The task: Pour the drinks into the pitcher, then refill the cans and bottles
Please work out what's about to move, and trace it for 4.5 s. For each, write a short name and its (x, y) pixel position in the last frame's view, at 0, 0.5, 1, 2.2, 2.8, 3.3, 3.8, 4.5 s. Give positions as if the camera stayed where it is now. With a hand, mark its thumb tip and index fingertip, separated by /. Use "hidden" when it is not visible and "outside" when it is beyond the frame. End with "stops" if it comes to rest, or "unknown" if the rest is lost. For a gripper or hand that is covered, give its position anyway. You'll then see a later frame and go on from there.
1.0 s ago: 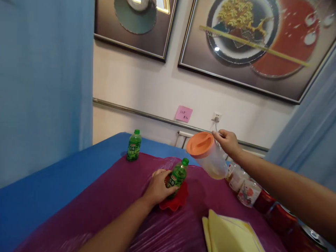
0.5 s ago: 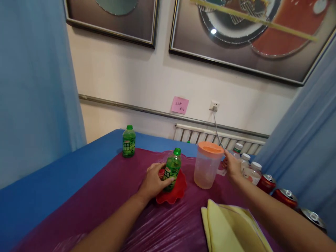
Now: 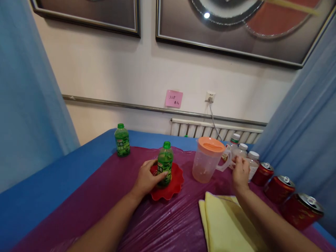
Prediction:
green plastic bottle: (165, 164) (159, 158) (175, 166) (264, 176) (260, 187) stops
green plastic bottle: (122, 140) (122, 140) (122, 140) (122, 140) (122, 140) (122, 140) (124, 139) (168, 164)
left hand: (166, 172)/(160, 161) (161, 165)/(155, 156) (169, 181)/(166, 163) (167, 168)/(167, 166) (157, 173)/(162, 167) (153, 174)/(158, 165) unknown
right hand: (239, 160)/(236, 160) (203, 197)/(201, 189) (166, 186)/(171, 164) (253, 180)/(263, 181) (196, 202)/(193, 191) (114, 145)/(128, 131) (117, 138)/(129, 129) (161, 167)/(170, 148)

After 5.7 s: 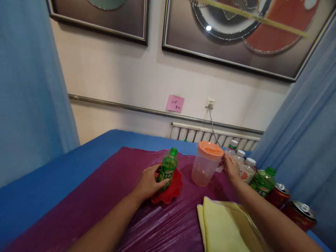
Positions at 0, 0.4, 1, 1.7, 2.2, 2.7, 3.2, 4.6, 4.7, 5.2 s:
clear plastic pitcher: (206, 166) (206, 161) (206, 143) (205, 138) stops
orange pitcher lid: (211, 149) (204, 140) (189, 132) (185, 134) (185, 137) stops
right hand: (225, 153)/(223, 160) (218, 133)/(222, 144) (202, 117)/(213, 123) (195, 117)/(206, 121) (194, 119)/(204, 123) stops

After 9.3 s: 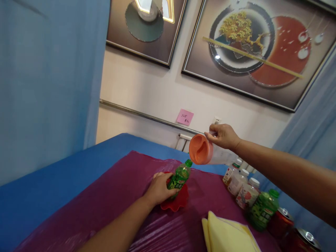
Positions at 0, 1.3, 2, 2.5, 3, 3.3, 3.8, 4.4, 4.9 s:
clear plastic pitcher: (217, 151) (216, 151) (216, 151) (216, 151) (215, 150) (215, 150) (215, 151) (209, 173) (211, 172)
orange pitcher lid: (200, 150) (199, 150) (199, 151) (199, 151) (198, 150) (199, 151) (198, 151) (213, 156) (218, 156)
green plastic bottle: (180, 178) (179, 179) (179, 179) (180, 179) (180, 179) (179, 179) (179, 179) (180, 173) (182, 170)
left hand: (178, 191)/(176, 178) (178, 191)/(176, 177) (178, 191)/(176, 178) (178, 192)/(176, 178) (178, 192)/(176, 178) (178, 192)/(175, 178) (177, 191)/(175, 178) (176, 184)/(173, 170) (177, 181)/(173, 169)
right hand: (206, 134)/(215, 137) (204, 135)/(214, 137) (203, 135)/(212, 137) (203, 136)/(211, 137) (202, 135)/(211, 137) (202, 136)/(210, 137) (203, 136)/(211, 138) (228, 160)/(228, 170) (226, 180)/(234, 175)

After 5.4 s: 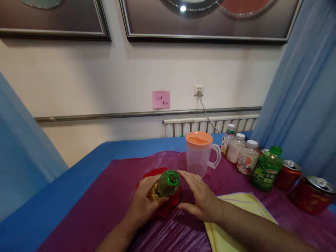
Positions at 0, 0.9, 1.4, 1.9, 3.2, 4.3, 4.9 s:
green plastic bottle: (166, 186) (266, 170) (291, 182) (290, 190) stops
left hand: (168, 196)/(165, 177) (160, 181)/(158, 169) (155, 177)/(153, 168) (152, 179)/(150, 170) (117, 187)/(28, 190) (130, 163)/(105, 145) (133, 167)/(109, 150)
right hand: (178, 208)/(179, 173) (259, 172)/(271, 161) (279, 181)/(297, 177) (279, 211)/(290, 195) (184, 185)/(222, 174) (178, 155)/(194, 131) (176, 155)/(189, 133)

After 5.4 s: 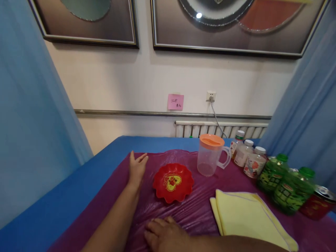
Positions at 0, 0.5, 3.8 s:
clear plastic pitcher: (209, 157) (209, 157) (234, 156)
orange pitcher lid: (212, 141) (212, 141) (220, 143)
left hand: (147, 156)/(132, 151) (139, 165)/(137, 162) unknown
right hand: outside/(141, 237) outside/(139, 242) (235, 150)/(236, 161)

